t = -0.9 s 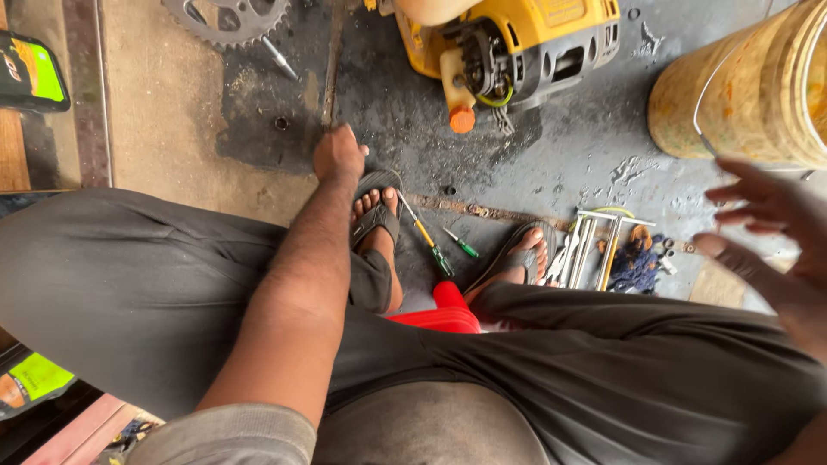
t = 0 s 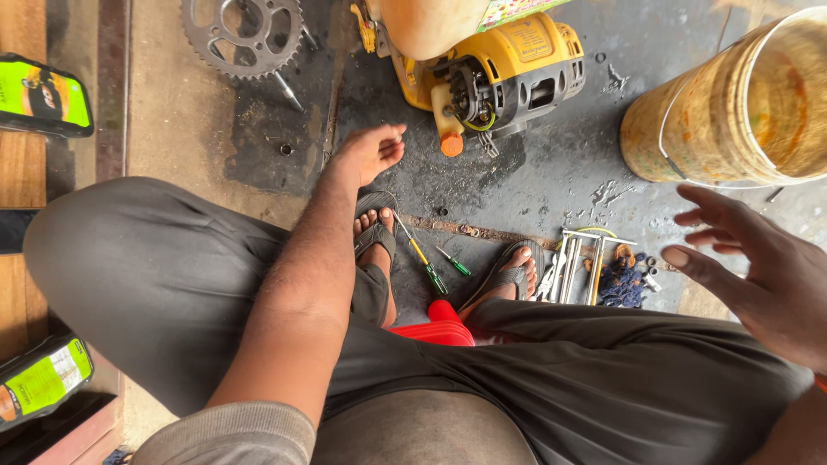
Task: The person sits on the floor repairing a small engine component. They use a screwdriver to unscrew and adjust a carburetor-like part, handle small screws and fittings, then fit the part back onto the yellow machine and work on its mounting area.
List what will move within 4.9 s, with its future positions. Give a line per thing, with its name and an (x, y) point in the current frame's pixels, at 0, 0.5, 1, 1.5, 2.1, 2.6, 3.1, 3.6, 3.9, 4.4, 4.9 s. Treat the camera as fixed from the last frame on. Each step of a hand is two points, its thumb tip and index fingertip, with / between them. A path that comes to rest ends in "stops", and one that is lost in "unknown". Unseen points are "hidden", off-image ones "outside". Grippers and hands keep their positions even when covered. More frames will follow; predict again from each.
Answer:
small metal screw: (398, 134) (432, 129) (449, 115) (449, 92) (458, 93) (459, 95) (460, 93) (456, 87) stops
left hand: (401, 127)/(401, 129) (428, 112)/(436, 113) (451, 106)/(456, 113) (449, 92)/(446, 94) (458, 93)/(454, 95) (460, 93)/(462, 96) (463, 91)/(461, 95) (459, 85)/(454, 89) (458, 89)/(453, 95) (458, 81)/(453, 86) (455, 83)/(452, 85)
right hand: (667, 256)/(690, 189) (608, 281)/(637, 218) (617, 270)/(647, 213) (627, 241)/(653, 186) (642, 245)/(668, 185) (648, 250)/(673, 190) (648, 249)/(672, 192) (648, 246)/(673, 182) (646, 243)/(671, 180) (649, 237)/(670, 175) (645, 237)/(665, 175)

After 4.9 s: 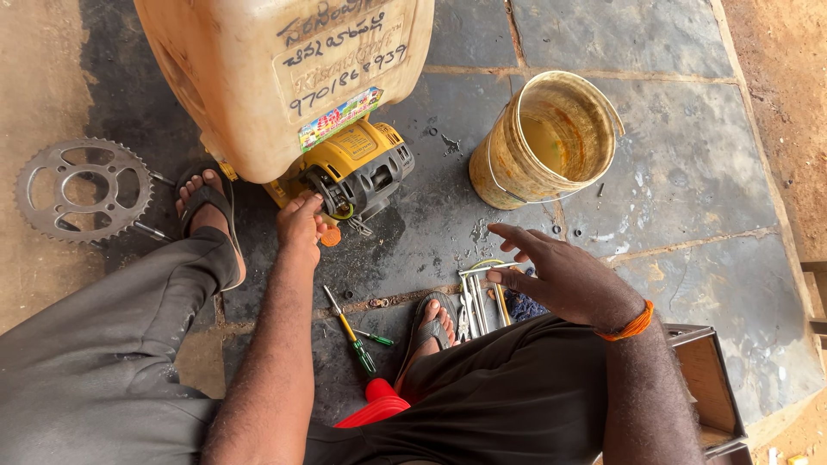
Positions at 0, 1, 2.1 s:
left hand: (320, 193)/(319, 195) (298, 213)/(302, 206) (307, 189)/(303, 187)

